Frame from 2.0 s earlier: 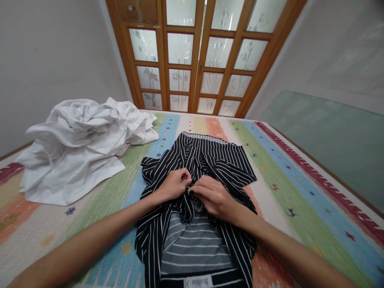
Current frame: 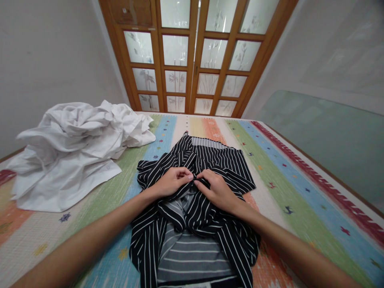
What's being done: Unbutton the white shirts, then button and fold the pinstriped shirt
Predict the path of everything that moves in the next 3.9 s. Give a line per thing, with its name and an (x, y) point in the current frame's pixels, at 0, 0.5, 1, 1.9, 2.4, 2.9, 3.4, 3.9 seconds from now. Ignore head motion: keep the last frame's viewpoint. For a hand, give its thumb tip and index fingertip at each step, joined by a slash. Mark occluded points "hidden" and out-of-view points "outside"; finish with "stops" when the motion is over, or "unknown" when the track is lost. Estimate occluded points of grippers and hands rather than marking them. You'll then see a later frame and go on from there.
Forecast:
left hand: (194, 179)/(193, 181) (194, 178)/(192, 182) (171, 156)/(171, 161) (197, 178)/(196, 173) (194, 176)/(194, 181) (196, 179)/(196, 181) (194, 178)/(193, 181) (191, 179)/(189, 182)
right hand: (196, 182)/(196, 182) (197, 182)/(195, 183) (204, 175)/(210, 181) (201, 177)/(199, 178) (201, 179)/(196, 177) (200, 179)/(195, 180) (200, 181)/(195, 181) (200, 184)/(193, 182)

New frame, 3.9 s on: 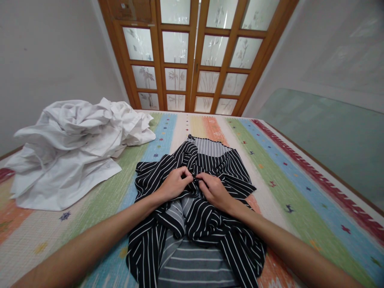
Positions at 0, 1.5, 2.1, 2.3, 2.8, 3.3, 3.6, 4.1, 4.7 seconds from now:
left hand: (191, 177)/(190, 181) (163, 150)/(162, 153) (183, 169)/(181, 172) (189, 181)/(185, 183) (197, 179)/(194, 179) (196, 180)/(198, 177) (194, 175)/(193, 180) (196, 175)/(195, 178) (197, 179)/(190, 183)
right hand: (200, 182)/(194, 180) (215, 169)/(216, 175) (196, 177)/(194, 168) (199, 175)/(199, 178) (198, 180)/(199, 184) (197, 180)/(198, 184) (195, 179)/(197, 179) (197, 178)/(195, 182) (196, 180)/(194, 185)

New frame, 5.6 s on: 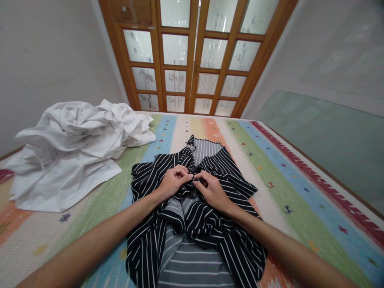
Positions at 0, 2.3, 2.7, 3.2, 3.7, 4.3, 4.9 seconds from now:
black pinstriped shirt: (196, 213) (104, 129) (103, 132) stops
left hand: (193, 176)/(188, 180) (85, 140)/(81, 124) (86, 135)/(84, 123) (182, 184)/(184, 168) stops
right hand: (194, 181)/(193, 182) (191, 194)/(185, 179) (202, 183)/(197, 172) (206, 182)/(202, 169) stops

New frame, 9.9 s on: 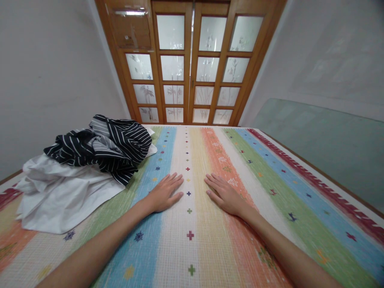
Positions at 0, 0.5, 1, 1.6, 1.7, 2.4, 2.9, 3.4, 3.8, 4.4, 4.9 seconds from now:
black pinstriped shirt: (109, 148) (109, 148) (109, 148) (109, 148) (109, 148) (109, 147) (138, 132) (198, 174) (197, 176) (196, 182) (199, 194)

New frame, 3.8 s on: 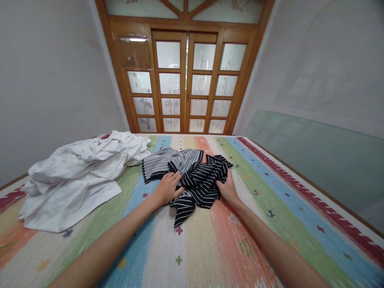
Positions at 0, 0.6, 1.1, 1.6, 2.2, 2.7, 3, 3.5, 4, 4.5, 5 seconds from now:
black pinstriped shirt: (188, 179) (187, 184) (189, 194) (186, 186) (182, 187) (173, 201) (193, 216) stops
left hand: (184, 188)/(183, 178) (184, 197)/(179, 204) (204, 200)/(199, 199) (189, 180)/(183, 168) (179, 171)/(180, 171) (181, 186)/(182, 186) (199, 187)/(195, 188) (176, 158)/(178, 146) (184, 166)/(181, 162) (169, 154)/(176, 151) (163, 156)/(169, 146)
right hand: (216, 179)/(222, 166) (242, 167)/(233, 169) (218, 181)/(222, 163) (210, 183)/(218, 164) (201, 196)/(202, 183) (206, 176)/(205, 175) (194, 167)/(190, 166) (192, 158)/(187, 160) (196, 160)/(194, 155) (197, 147)/(198, 146) (193, 152)/(191, 149)

